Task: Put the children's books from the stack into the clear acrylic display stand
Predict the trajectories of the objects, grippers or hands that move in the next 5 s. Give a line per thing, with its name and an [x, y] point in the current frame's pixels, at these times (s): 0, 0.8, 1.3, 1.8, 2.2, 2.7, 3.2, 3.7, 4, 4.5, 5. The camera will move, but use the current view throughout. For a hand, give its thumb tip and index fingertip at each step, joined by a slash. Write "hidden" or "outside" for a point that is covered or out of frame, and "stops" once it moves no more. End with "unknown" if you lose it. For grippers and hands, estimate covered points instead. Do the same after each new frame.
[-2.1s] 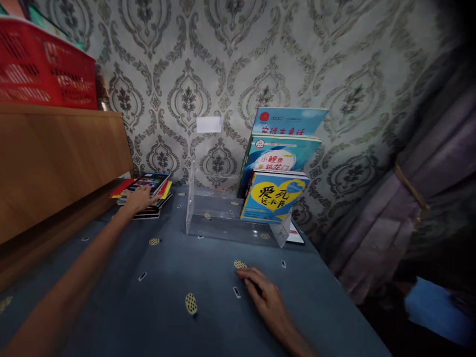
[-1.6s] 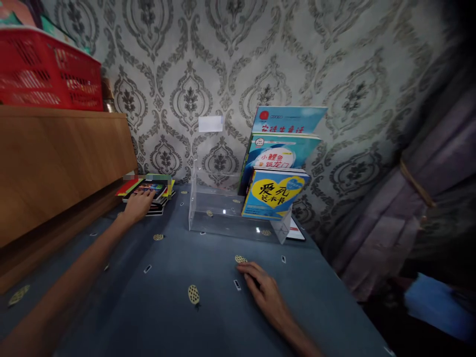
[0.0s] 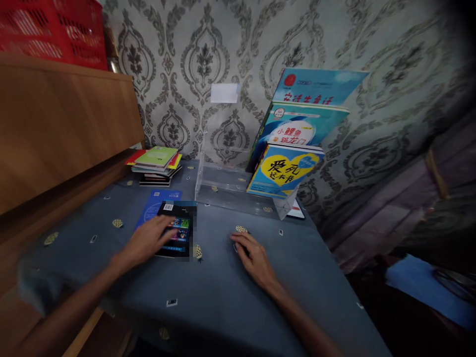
blue and black Earth book: [174, 229] [173, 236] [175, 239] [175, 239] [191, 247] [191, 247] [190, 247] [191, 246] [192, 249] [190, 255] [188, 260]
thin royal blue booklet: [154, 206] [157, 207] [156, 207] [136, 203] stops
left hand: [173, 232]/[175, 221] [155, 213]/[143, 210] [154, 209]/[145, 210] [132, 199]/[127, 201] [183, 225]/[187, 219] [183, 224]/[187, 218] [182, 224]/[187, 218] [182, 225]/[186, 218] [177, 251]/[182, 240] [171, 297]/[185, 281] [173, 298]/[184, 281]
right hand: [234, 244]/[224, 239] [184, 270]/[178, 249] [184, 271]/[179, 251] [202, 285]/[194, 265] [189, 250]/[187, 241] [210, 234]/[210, 221] [207, 242]/[211, 224] [201, 294]/[209, 250] [201, 292]/[208, 250] [198, 300]/[191, 274] [204, 315]/[197, 291]

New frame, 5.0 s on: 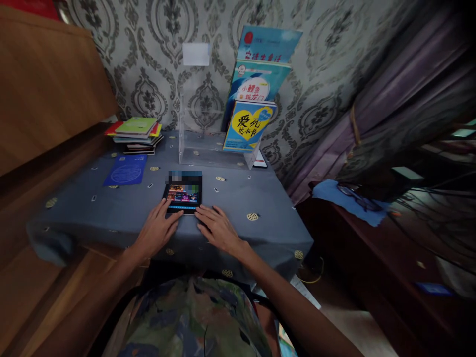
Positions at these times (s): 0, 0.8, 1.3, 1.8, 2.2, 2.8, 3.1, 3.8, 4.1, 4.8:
blue and black Earth book: [183, 193] [188, 210] [187, 185] [189, 164] [203, 180] [203, 189] stops
left hand: [176, 220]/[182, 212] [169, 233]/[179, 223] [172, 176]/[173, 178] [169, 149]/[177, 154] [189, 166]/[188, 171] [190, 176]/[193, 170] [191, 176]/[193, 171] [192, 178]/[193, 173] [202, 200]/[202, 188] [194, 180]/[192, 178]
right hand: [199, 224]/[192, 214] [204, 236]/[196, 227] [204, 194]/[200, 193] [207, 175]/[205, 181] [216, 184]/[217, 191] [196, 177]/[191, 170] [210, 174]/[207, 169] [210, 203]/[209, 191] [210, 203]/[208, 191] [217, 198]/[214, 189]

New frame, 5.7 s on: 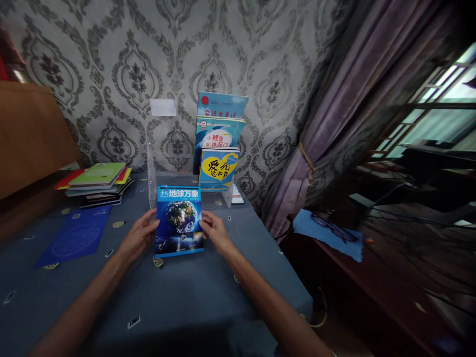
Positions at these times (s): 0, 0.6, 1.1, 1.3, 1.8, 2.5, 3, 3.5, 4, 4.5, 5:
blue and black Earth book: [179, 220] [181, 214] [203, 184] [211, 175] [215, 180] [218, 186] [218, 186] [218, 186] [219, 188] stops
left hand: [163, 221]/[162, 211] [164, 222]/[167, 218] [178, 191]/[182, 189] [187, 184]/[193, 178] [196, 187]/[201, 179] [201, 188]/[200, 187] [201, 189]/[200, 189] [202, 188]/[198, 190] [204, 192]/[199, 193] [175, 211]/[175, 205] [87, 230]/[75, 227]
right hand: [196, 221]/[197, 212] [202, 221]/[197, 214] [220, 193]/[215, 189] [228, 183]/[223, 180] [230, 186]/[226, 181] [233, 189]/[230, 182] [233, 189]/[231, 181] [233, 188]/[230, 179] [234, 194]/[231, 185] [232, 206]/[230, 198] [189, 356]/outside

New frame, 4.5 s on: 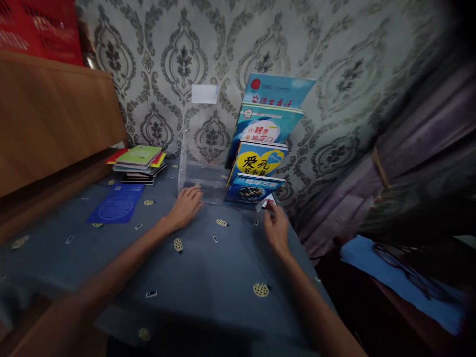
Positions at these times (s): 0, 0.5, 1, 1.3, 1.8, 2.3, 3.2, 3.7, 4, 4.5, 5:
thin royal blue booklet: [118, 204] [122, 203] [152, 227] [176, 244] [177, 245] [177, 242] stops
left hand: [201, 202]/[202, 196] [124, 202]/[116, 197] [150, 226]/[146, 218] [168, 232]/[170, 234] [165, 227]/[174, 218] [165, 228]/[174, 218] [166, 228]/[172, 218] [172, 216]/[175, 211] [173, 231]/[177, 222] [173, 206]/[170, 203] [176, 205]/[166, 207]
right hand: [264, 210]/[263, 200] outside unknown

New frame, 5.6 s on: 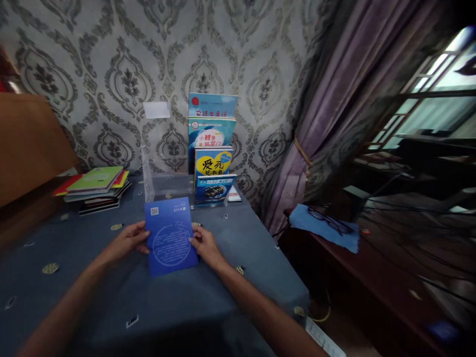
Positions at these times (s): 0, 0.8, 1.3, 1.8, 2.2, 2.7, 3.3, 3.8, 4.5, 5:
thin royal blue booklet: [171, 236] [214, 180] [213, 187] [211, 187] [212, 187] [213, 186] [213, 188] stops
right hand: [188, 238]/[185, 227] [230, 181]/[226, 182] [228, 188]/[227, 185] [229, 188]/[225, 185] [229, 186]/[225, 185] [229, 187]/[226, 182] [230, 190]/[226, 182] [231, 192]/[227, 183] [228, 198]/[228, 187] [221, 211]/[221, 201]

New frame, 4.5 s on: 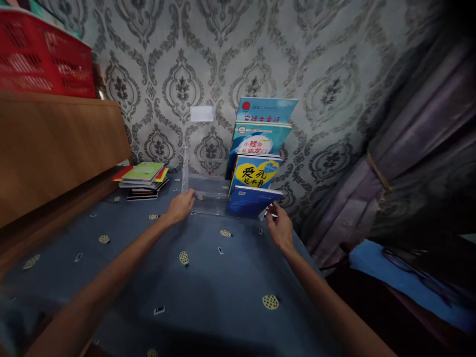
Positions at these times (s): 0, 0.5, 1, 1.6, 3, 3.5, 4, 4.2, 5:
lime green book: [144, 172] [143, 171] [140, 174] [134, 181] [144, 230] [178, 255] [182, 256] [181, 256] [177, 257]
left hand: [193, 199]/[196, 197] [153, 183]/[147, 173] [142, 187]/[143, 181] [133, 196]/[140, 193] [141, 226]/[142, 217] [179, 243]/[189, 235] [183, 242]/[192, 235] [183, 242]/[193, 237] [142, 265]/[159, 262]
right hand: [267, 213]/[268, 200] [257, 226]/[258, 214] [249, 237]/[246, 228] [247, 238]/[241, 231] [244, 240]/[236, 236] [221, 245]/[211, 238] [214, 259]/[203, 248] [216, 293]/[202, 278] [217, 293]/[202, 279]

